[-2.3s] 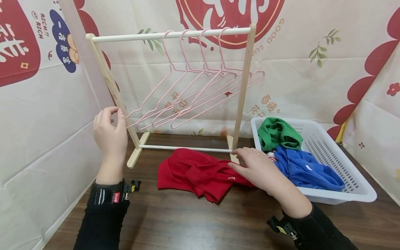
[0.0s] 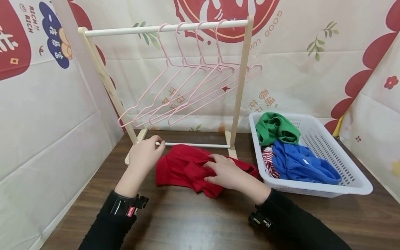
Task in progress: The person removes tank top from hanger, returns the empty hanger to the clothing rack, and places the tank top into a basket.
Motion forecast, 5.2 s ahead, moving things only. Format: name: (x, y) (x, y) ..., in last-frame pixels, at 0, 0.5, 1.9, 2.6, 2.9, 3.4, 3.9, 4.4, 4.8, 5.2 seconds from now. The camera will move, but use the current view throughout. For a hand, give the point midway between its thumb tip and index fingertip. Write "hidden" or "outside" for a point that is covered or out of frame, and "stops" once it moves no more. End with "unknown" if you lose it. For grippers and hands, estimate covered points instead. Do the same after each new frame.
red tank top: (197, 170) (197, 170) (198, 171) (206, 168) (209, 163) (218, 155) (237, 143) (257, 136) (276, 133) (297, 130)
left hand: (169, 143) (171, 144) (175, 146) (180, 147) (183, 146) (186, 142) (191, 140) (196, 141) (198, 141) (206, 143)
right hand: (211, 174) (212, 176) (219, 169) (224, 155) (226, 151) (234, 142) (258, 129) (281, 122) (303, 119) (329, 117)

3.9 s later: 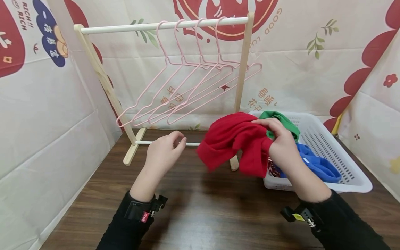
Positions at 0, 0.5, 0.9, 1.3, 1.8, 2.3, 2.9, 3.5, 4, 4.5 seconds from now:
red tank top: (238, 142) (258, 136) (277, 132) (298, 129) (313, 129) (322, 128) (308, 132) (302, 132) hidden hidden
left hand: (191, 139) (196, 141) (198, 141) (206, 142) (218, 146) (223, 147) stops
right hand: (258, 128) (281, 121) (303, 118) (330, 116) (347, 117) (356, 117) (337, 122) (326, 118) unknown

